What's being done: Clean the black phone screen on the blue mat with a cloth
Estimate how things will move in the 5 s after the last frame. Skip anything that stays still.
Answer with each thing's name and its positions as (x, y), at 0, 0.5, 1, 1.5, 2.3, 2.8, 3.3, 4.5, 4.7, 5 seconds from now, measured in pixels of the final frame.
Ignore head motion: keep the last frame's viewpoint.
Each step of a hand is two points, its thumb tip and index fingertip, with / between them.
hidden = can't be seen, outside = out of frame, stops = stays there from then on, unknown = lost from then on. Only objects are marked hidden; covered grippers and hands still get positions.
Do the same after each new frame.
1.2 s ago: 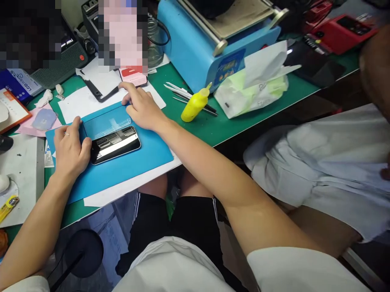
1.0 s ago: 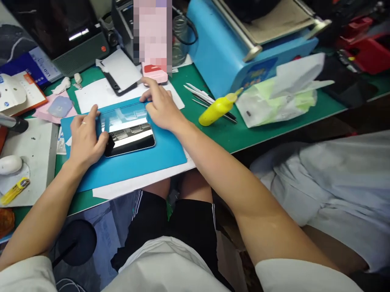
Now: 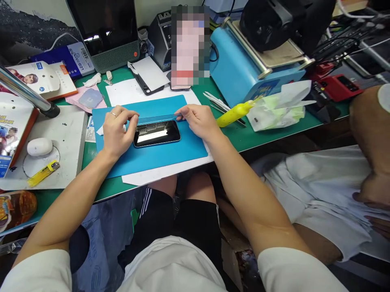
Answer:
clear glass screen protector: (155, 118) (157, 120) (158, 120) (159, 128) stops
left hand: (137, 114)/(138, 119) (138, 117)/(141, 115) (151, 134)/(144, 120) (155, 143)/(146, 129) (155, 143)/(148, 131) (156, 144)/(148, 130) (154, 144)/(147, 130) stops
right hand: (181, 107)/(174, 119) (179, 114)/(173, 121) (177, 124)/(170, 113) (174, 139)/(168, 115) (175, 139)/(168, 118) (174, 138)/(167, 119) stops

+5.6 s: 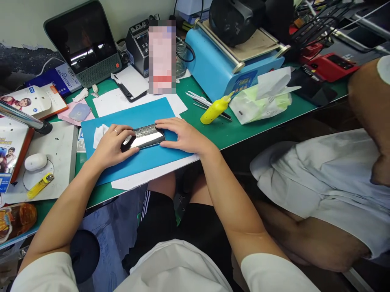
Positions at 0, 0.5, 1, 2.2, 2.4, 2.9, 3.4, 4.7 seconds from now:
small white cleaning cloth: (99, 135) (99, 135) (99, 135) (99, 135) (99, 135) (99, 135) (99, 135) (109, 136)
left hand: (139, 149)/(136, 137) (138, 148)/(136, 136) (139, 148)/(137, 136) (130, 153)/(128, 136) (131, 154)/(129, 137) (126, 144)/(127, 131) (128, 154)/(127, 138) (111, 134)/(111, 135)
right hand: (159, 143)/(152, 128) (159, 142)/(152, 128) (160, 142)/(153, 127) (163, 142)/(155, 131) (163, 143)/(155, 132) (163, 143)/(154, 129) (164, 139)/(155, 123) (166, 133)/(159, 121)

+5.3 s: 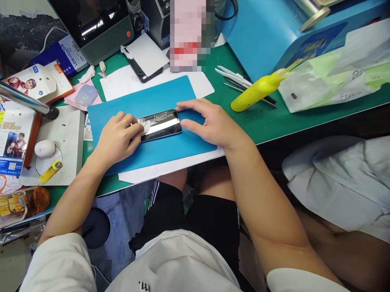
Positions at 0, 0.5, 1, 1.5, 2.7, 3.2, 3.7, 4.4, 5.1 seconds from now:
small white cleaning cloth: (145, 127) (138, 126) (167, 130) (160, 128) (130, 143) (132, 132) (127, 134) (134, 127) (131, 132)
left hand: (141, 132)/(143, 133) (139, 130)/(138, 133) (165, 166)/(171, 134) (165, 159)/(163, 133) (151, 170)/(136, 144) (152, 159)/(134, 133) (144, 153)/(131, 132) (140, 139)/(134, 131) (133, 144)/(132, 132)
right hand: (181, 123)/(173, 106) (181, 123)/(173, 106) (180, 123)/(172, 107) (179, 124)/(171, 109) (170, 136)/(164, 113) (172, 136)/(166, 112) (172, 137)/(167, 113) (172, 136)/(167, 112) (173, 134)/(165, 111)

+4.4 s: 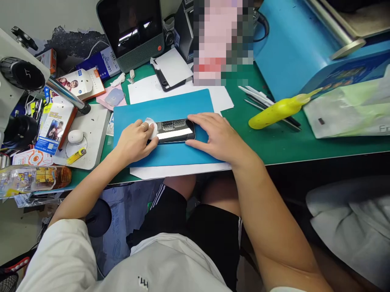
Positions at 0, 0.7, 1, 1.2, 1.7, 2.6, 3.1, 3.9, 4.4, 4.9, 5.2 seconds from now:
small white cleaning cloth: (151, 127) (147, 132) (157, 122) (154, 127) (188, 128) (181, 133) (185, 129) (178, 131) (148, 131) (146, 129) (150, 121)
left hand: (155, 138)/(151, 131) (148, 142)/(149, 132) (156, 133)/(156, 129) (152, 137)/(155, 126) (192, 144)/(188, 128) (181, 144)/(184, 132) (186, 144)/(184, 126) (180, 146)/(178, 128) (153, 144)/(148, 129) (151, 145)/(146, 128) (154, 136)/(152, 124)
right hand: (186, 140)/(184, 118) (186, 139)/(182, 117) (185, 140)/(182, 117) (185, 140)/(183, 117) (182, 145)/(188, 105) (229, 119)/(192, 102) (236, 122)/(191, 104) (239, 118)/(193, 103) (232, 119)/(192, 105) (218, 125)/(189, 108) (220, 127)/(202, 94)

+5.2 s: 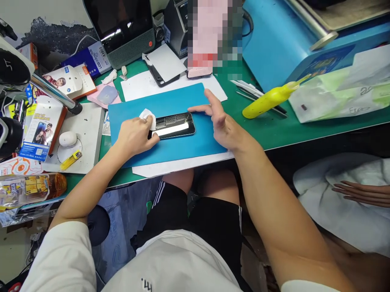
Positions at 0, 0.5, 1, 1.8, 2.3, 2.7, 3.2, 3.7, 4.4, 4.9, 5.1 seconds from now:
small white cleaning cloth: (147, 118) (165, 122) (172, 116) (143, 126) (169, 116) (168, 120) (142, 124) (143, 121) (140, 120) (122, 121) hidden
left hand: (153, 132)/(149, 121) (166, 136)/(167, 127) (171, 128)/(173, 121) (143, 137)/(144, 127) (175, 127)/(171, 118) (170, 131)/(166, 127) (147, 129)/(143, 125) (143, 126)/(143, 127) (136, 123)/(142, 120) (142, 133)/(145, 101) (151, 138)/(145, 99)
right hand: (224, 116)/(199, 87) (230, 110)/(196, 88) (235, 105)/(192, 88) (226, 113)/(192, 98) (208, 122)/(187, 102) (193, 128)/(185, 104) unknown

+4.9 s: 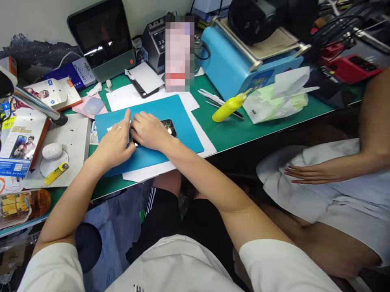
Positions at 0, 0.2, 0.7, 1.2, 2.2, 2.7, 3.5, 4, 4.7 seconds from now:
small white cleaning cloth: (111, 130) hidden hidden hidden hidden (129, 140) (128, 139) (127, 137) (129, 133)
left hand: (131, 140)/(132, 111) (140, 145)/(132, 109) (142, 143)/(132, 108) (142, 148)/(135, 113) (143, 150)/(132, 137) (143, 149)/(130, 144) (142, 147)/(127, 147) (144, 148)/(134, 134) (131, 119)/(130, 129)
right hand: (131, 127)/(130, 128) (130, 126)/(129, 127) (128, 125)/(127, 126) (130, 124)/(131, 129) (133, 128)/(134, 133) (132, 127)/(132, 133) (129, 126)/(132, 131) (129, 121)/(129, 125) (176, 99)/(168, 109)

